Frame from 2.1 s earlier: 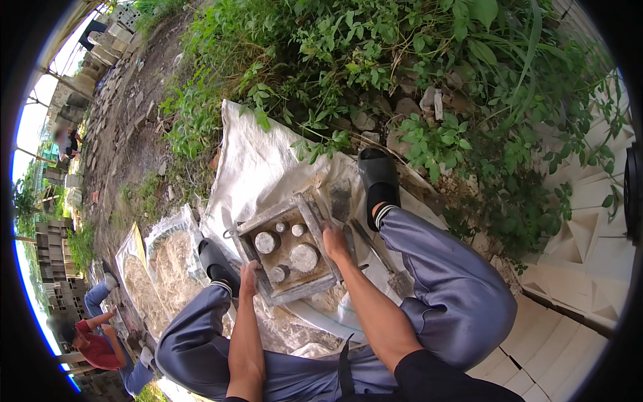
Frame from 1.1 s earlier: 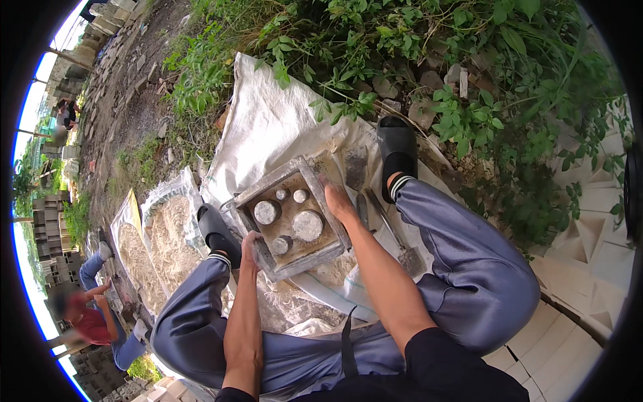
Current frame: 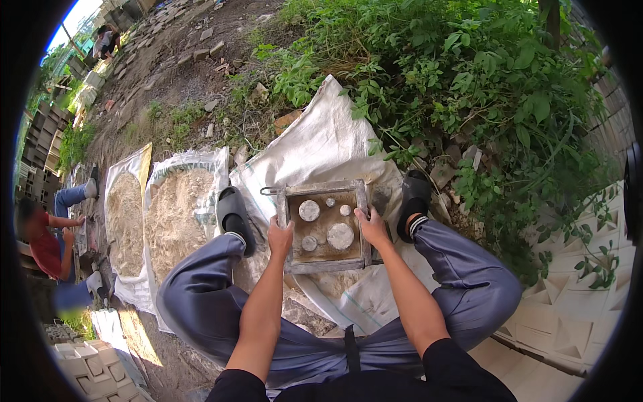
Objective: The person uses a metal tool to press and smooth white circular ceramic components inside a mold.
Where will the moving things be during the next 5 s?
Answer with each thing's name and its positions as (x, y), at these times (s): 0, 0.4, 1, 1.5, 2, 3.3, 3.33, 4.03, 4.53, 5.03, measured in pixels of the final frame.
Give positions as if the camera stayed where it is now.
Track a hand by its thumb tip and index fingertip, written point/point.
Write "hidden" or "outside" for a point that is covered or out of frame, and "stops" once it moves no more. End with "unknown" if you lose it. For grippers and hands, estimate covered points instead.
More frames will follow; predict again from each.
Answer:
metal hammer-like tamping tool: (406, 250) (406, 250) (397, 249) (424, 241) (370, 233) (357, 248) (360, 248) (347, 247) stops
left hand: (292, 221)/(280, 215) (342, 261)/(339, 251) (349, 269)/(341, 256) (348, 267)/(333, 250) (335, 273)/(329, 248) stops
right hand: (358, 210)/(364, 208) (392, 248)/(395, 244) (392, 255)/(399, 247) (425, 198)/(415, 224) (382, 211)/(379, 230) (391, 231)/(383, 252) (393, 233)/(385, 253) (388, 234)/(377, 255) (387, 227)/(377, 247) (388, 232)/(376, 249)

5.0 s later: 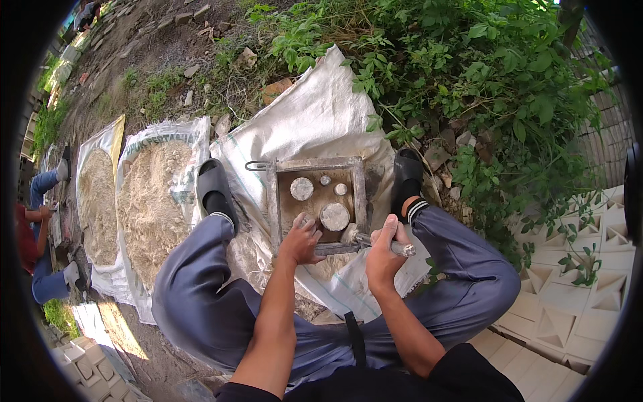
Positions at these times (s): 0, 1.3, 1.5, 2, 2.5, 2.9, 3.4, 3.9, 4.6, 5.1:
metal hammer-like tamping tool: (379, 242) (387, 246) (382, 241) (379, 242) (380, 244) (382, 246) (378, 250) (377, 252) (389, 216) (380, 204)
right hand: (392, 218)/(378, 235) (383, 219)/(379, 237) (376, 219)/(373, 238) (374, 222)/(375, 241) (374, 221)/(372, 241) (382, 220)/(379, 240) (373, 229)/(373, 248) (378, 229)/(374, 249) (384, 187)/(380, 208) (373, 178)/(371, 191)

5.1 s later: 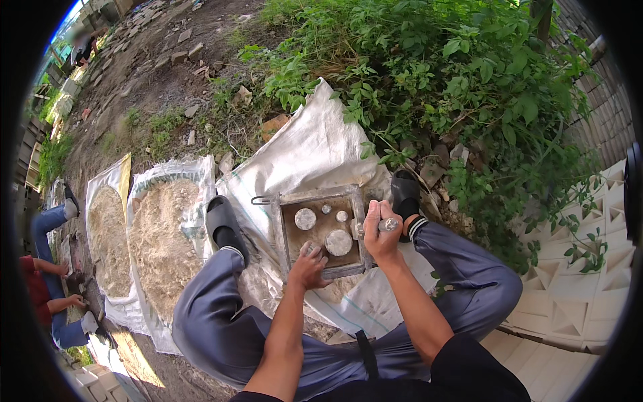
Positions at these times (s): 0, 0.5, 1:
metal hammer-like tamping tool: (375, 228) (376, 230) (394, 251)
left hand: (331, 279)/(323, 259) (328, 282)/(322, 259) (292, 238)/(272, 225)
right hand: (366, 205)/(365, 217) (371, 206)/(369, 223) (384, 231)/(382, 256)

